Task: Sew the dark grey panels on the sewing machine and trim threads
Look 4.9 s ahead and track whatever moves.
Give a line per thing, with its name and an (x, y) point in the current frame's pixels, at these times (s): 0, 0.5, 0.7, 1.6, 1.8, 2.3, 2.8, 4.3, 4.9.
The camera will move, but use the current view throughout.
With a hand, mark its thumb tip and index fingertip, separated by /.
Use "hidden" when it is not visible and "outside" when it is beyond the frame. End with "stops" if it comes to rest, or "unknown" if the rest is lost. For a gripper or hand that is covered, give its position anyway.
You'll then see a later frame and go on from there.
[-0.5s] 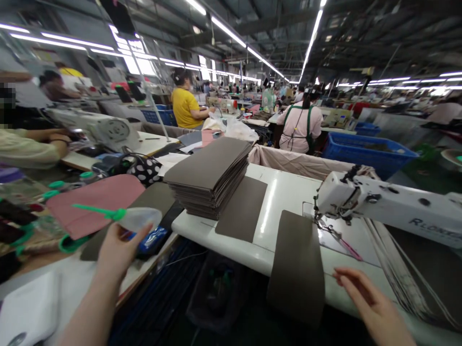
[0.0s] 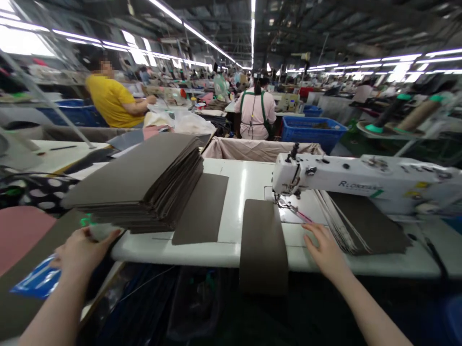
pink thread snips: (300, 215) hidden hidden (289, 224) stops
dark grey panel with beige back: (263, 243) (263, 243) (266, 240) (263, 235) (262, 230) (262, 215) (261, 198) (260, 181) hidden
right hand: (306, 237)/(301, 227) (300, 213)/(297, 208) (302, 212)/(299, 209) (289, 227)/(281, 214) stops

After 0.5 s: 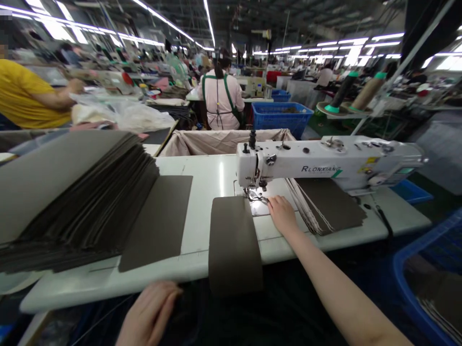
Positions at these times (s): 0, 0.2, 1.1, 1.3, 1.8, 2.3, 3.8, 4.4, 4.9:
dark grey panel with beige back: (235, 242) (235, 243) (233, 237) (233, 231) (232, 214) (229, 196) (226, 177) hidden hidden
right hand: (270, 205)/(267, 200) (272, 204)/(269, 202) (260, 222)/(251, 210) stops

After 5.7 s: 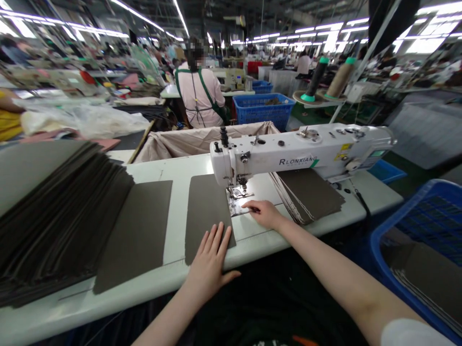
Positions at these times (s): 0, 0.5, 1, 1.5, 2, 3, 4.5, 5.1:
pink thread snips: (253, 210) (252, 275) (282, 270) (282, 256) (291, 254) (300, 230) (286, 247) (295, 245)
dark grey panel with beige back: (208, 215) (202, 264) (213, 253) (212, 249) (212, 246) (206, 297) hidden hidden
left hand: (235, 262)/(232, 231) (168, 325)/(198, 300) (249, 269)/(252, 241) unknown
right hand: (252, 213)/(242, 209) (249, 273)/(237, 253) (275, 275)/(280, 278) (279, 262)/(284, 268) (288, 258)/(292, 265) (283, 237)/(282, 233) (274, 250)/(269, 250) (280, 245)/(276, 243)

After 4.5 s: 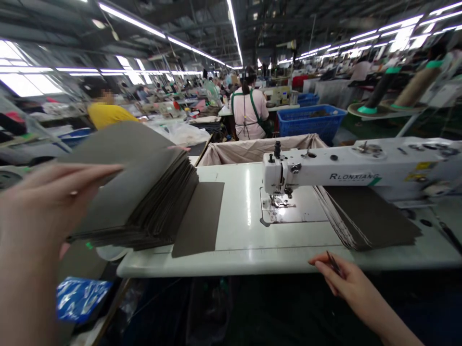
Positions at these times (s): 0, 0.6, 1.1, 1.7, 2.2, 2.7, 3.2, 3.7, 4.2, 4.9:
pink thread snips: (334, 263) (346, 264) hidden hidden hidden hidden hidden hidden hidden hidden
dark grey panel: (372, 215) (372, 215) (367, 211) (302, 240) (257, 242) (262, 247) (261, 243) (262, 243) (262, 239) (259, 220)
right hand: (320, 262)/(312, 262) (327, 259)/(321, 257) (371, 244)/(368, 220) (288, 315)/(287, 308) (288, 221)/(282, 212) (286, 222)/(279, 209) stops

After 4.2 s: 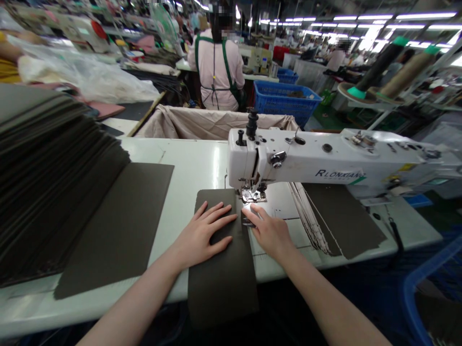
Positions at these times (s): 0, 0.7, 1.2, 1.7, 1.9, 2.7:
dark grey panel: (221, 253) (219, 226) (219, 201) (216, 184) (215, 177) (214, 171)
left hand: (230, 238)/(239, 216) (228, 237)/(238, 216) (227, 236)/(237, 215) (228, 232)/(234, 211) (229, 230)/(232, 209) (233, 213)/(234, 193)
right hand: (254, 225)/(244, 210) (254, 226)/(244, 210) (255, 225)/(244, 210) (256, 226)/(244, 210) (256, 225)/(244, 210) (254, 205)/(253, 208)

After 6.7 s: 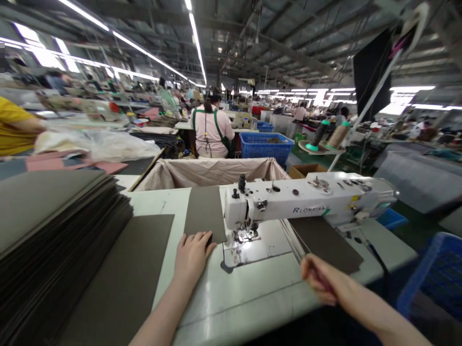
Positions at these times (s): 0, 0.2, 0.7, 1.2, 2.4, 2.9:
pink thread snips: hidden (256, 286) (233, 252) (231, 247) (263, 307) outside
dark grey panel: (205, 213) (205, 216) (203, 217) (203, 217) (197, 299) (206, 336)
left hand: (213, 243)/(212, 234) (213, 246)/(212, 240) (205, 250)/(211, 241) (205, 250)/(211, 241) outside unknown

